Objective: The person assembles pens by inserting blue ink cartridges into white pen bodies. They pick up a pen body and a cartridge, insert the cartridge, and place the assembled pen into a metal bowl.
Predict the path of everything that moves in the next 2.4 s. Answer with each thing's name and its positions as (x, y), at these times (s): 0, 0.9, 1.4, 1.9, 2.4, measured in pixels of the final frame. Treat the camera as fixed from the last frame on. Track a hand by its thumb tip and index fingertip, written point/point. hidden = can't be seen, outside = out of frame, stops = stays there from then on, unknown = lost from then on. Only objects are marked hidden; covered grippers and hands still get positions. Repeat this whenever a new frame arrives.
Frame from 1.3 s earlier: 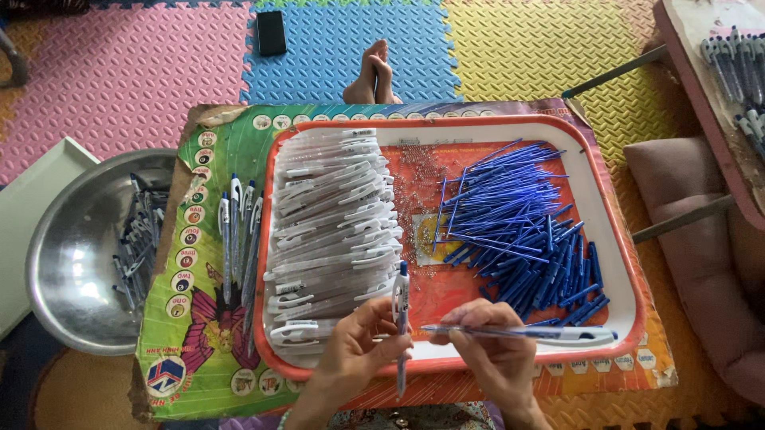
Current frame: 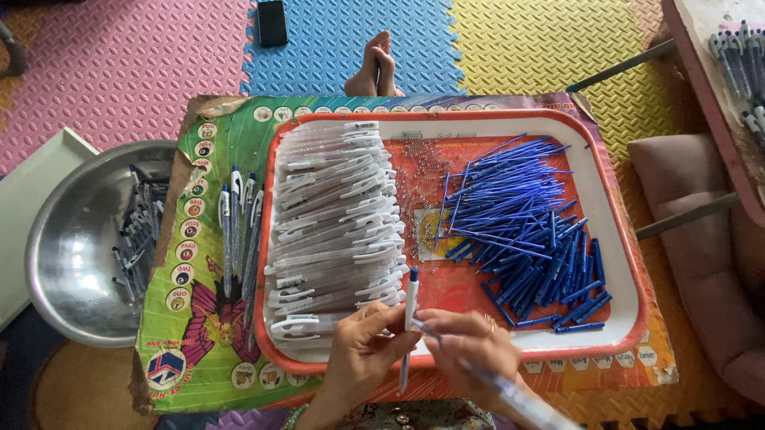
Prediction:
clear pen body with white clip: (408, 331) (438, 339) (414, 336) (415, 300) hidden
assembled white and blue pen: (502, 386) (504, 285) (584, 243) (528, 237) (516, 238)
thin blue ink cartridge: hidden hidden (460, 290) (480, 269) hidden
left hand: (416, 336)/(419, 311) (432, 363)/(444, 329) (403, 354)/(418, 329) (406, 304)/(415, 291) (402, 233)/(404, 236)
right hand: (429, 343)/(441, 344) (470, 297)/(471, 319) (562, 260)/(552, 256) (498, 268)/(484, 271) (507, 239)/(509, 236)

